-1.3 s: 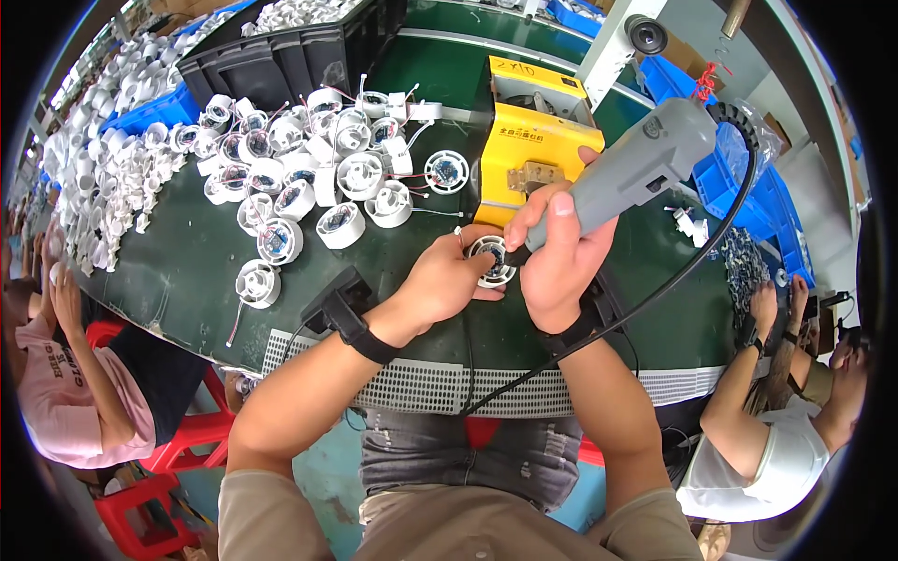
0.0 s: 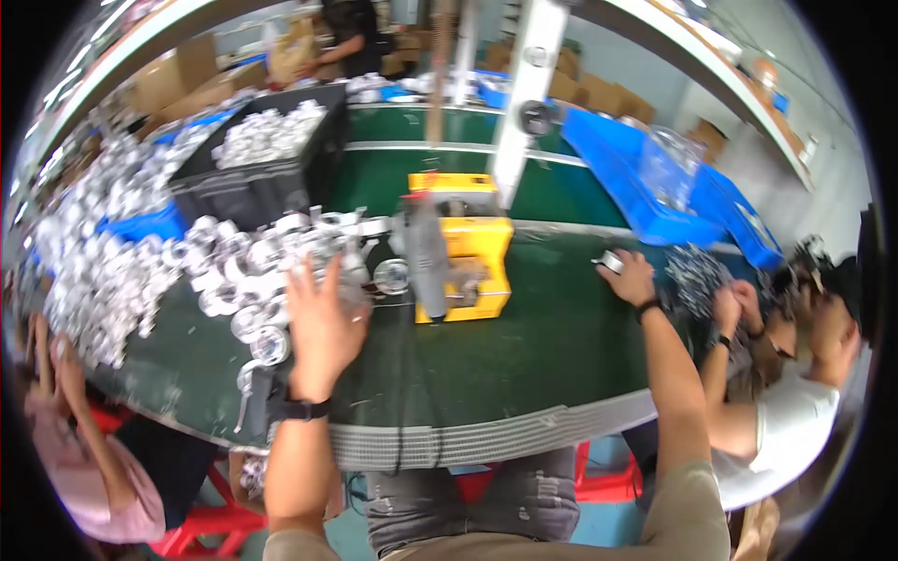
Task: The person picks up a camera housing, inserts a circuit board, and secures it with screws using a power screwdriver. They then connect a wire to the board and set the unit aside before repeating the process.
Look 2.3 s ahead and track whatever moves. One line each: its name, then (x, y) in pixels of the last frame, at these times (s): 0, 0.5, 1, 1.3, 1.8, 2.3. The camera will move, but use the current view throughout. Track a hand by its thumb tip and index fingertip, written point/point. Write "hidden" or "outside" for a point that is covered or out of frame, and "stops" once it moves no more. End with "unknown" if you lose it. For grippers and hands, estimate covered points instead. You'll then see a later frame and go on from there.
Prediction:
white round camera housing: (610, 262) (556, 287) (451, 361) (444, 369) (443, 348) (446, 353)
left hand: (357, 310)/(338, 257) (374, 347)/(378, 332) (468, 344)/(481, 328) (466, 374)/(475, 349) (443, 328)/(458, 314) (424, 316)/(454, 338)
right hand: (605, 268)/(618, 254) (555, 282)/(566, 250) (456, 379)/(459, 316) (484, 340)/(476, 336) (489, 323)/(477, 334) (459, 361)/(467, 361)

